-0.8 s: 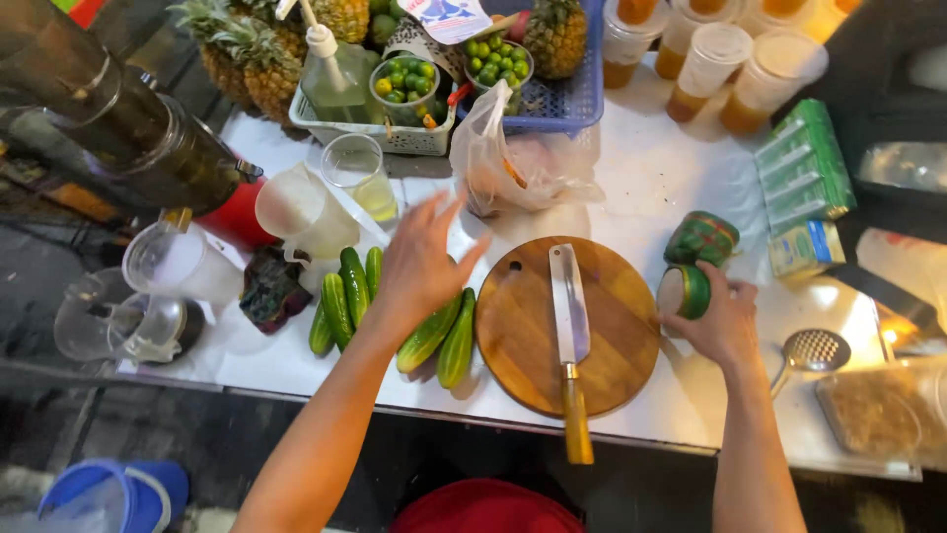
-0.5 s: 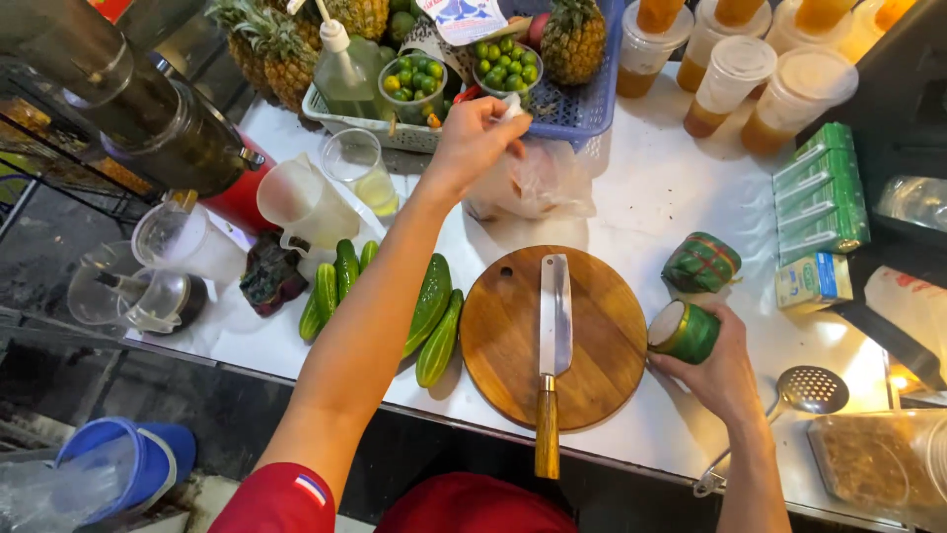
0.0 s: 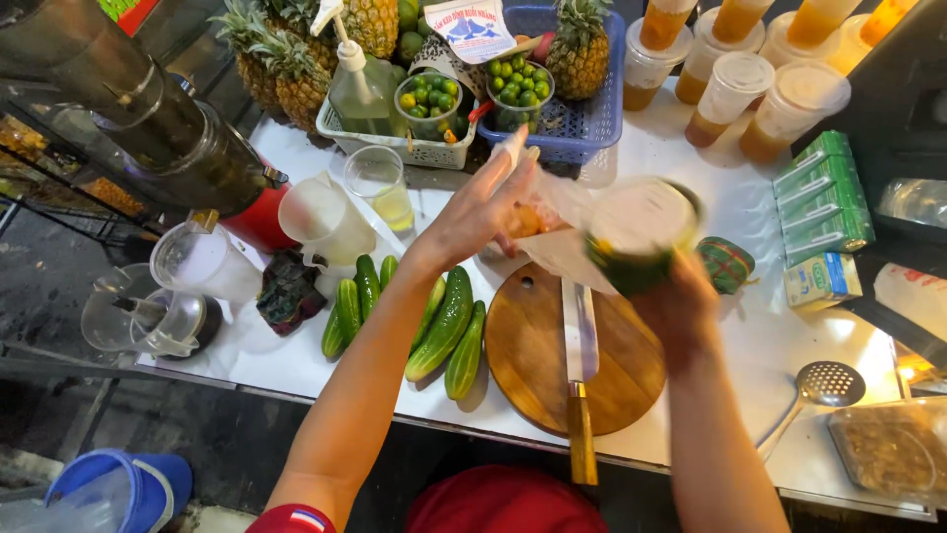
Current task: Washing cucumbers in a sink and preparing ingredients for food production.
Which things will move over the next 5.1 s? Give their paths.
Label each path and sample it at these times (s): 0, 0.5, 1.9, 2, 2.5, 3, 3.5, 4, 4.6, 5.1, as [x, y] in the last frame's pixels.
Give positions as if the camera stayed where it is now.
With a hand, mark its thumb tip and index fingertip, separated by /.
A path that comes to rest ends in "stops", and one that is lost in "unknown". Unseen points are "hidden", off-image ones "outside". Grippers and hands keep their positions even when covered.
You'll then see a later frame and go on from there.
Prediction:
translucent plastic bag: [550, 222] [564, 222] [492, 223] [488, 226] [502, 208] [555, 235] [616, 267] [552, 255] [548, 256] [549, 215]
cut pork roll wrapped in banana leaf: [641, 234] [557, 211] hidden hidden hidden hidden hidden hidden hidden hidden
banana leaf parcel with red bands: [724, 265] [724, 265] [467, 209] [462, 201] [462, 202] [503, 293] hidden hidden hidden hidden
left hand: [530, 166]/[519, 125] [513, 176]/[507, 158] [470, 175]/[456, 140] [460, 172]/[454, 142] [464, 198]/[427, 137] [557, 74]/[539, 102] [696, 156]/[685, 205] [572, 215]/[566, 202] [551, 190]/[538, 184] [501, 124]/[493, 130]
right hand: [681, 259]/[642, 195] [561, 238]/[556, 179] [484, 176]/[518, 186] [495, 178]/[527, 212] [599, 183]/[607, 203] [669, 120]/[653, 149] [663, 187]/[653, 205] [585, 169]/[586, 171] [575, 224]/[568, 233] [633, 268]/[621, 275]

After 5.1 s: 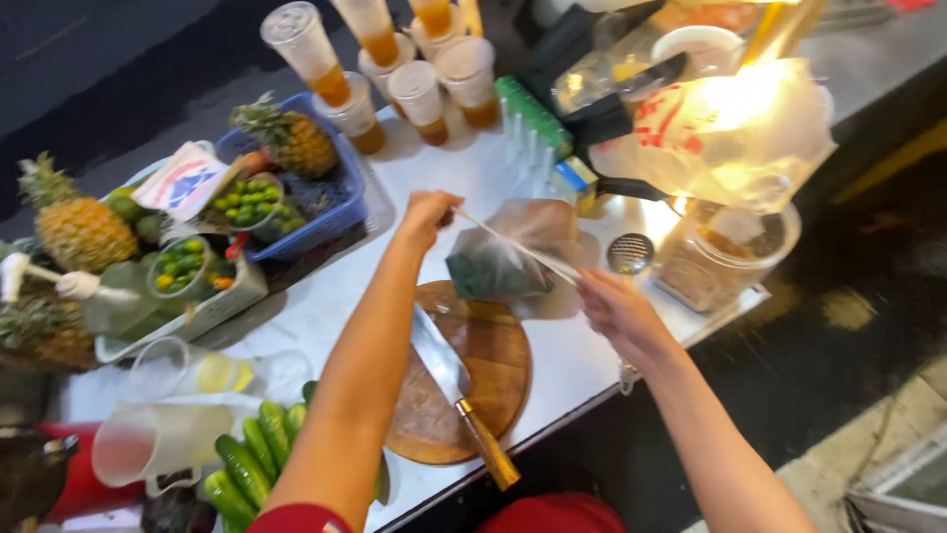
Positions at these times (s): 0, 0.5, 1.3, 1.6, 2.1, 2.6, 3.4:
translucent plastic bag: [515, 255] [496, 259] [477, 285] [481, 293] [491, 321] [551, 320] [617, 413]
left hand: [463, 195]/[457, 202] [511, 208]/[510, 212] [468, 229]/[484, 206] [459, 228]/[457, 215] [495, 294]/[492, 300] [555, 290]/[573, 278] [640, 395]/[654, 395]
right hand: [587, 277]/[579, 286] [508, 201]/[509, 198] [462, 253]/[459, 267] [468, 261]/[463, 271] [499, 305]/[502, 295] [566, 279]/[573, 267] [658, 387]/[652, 394]

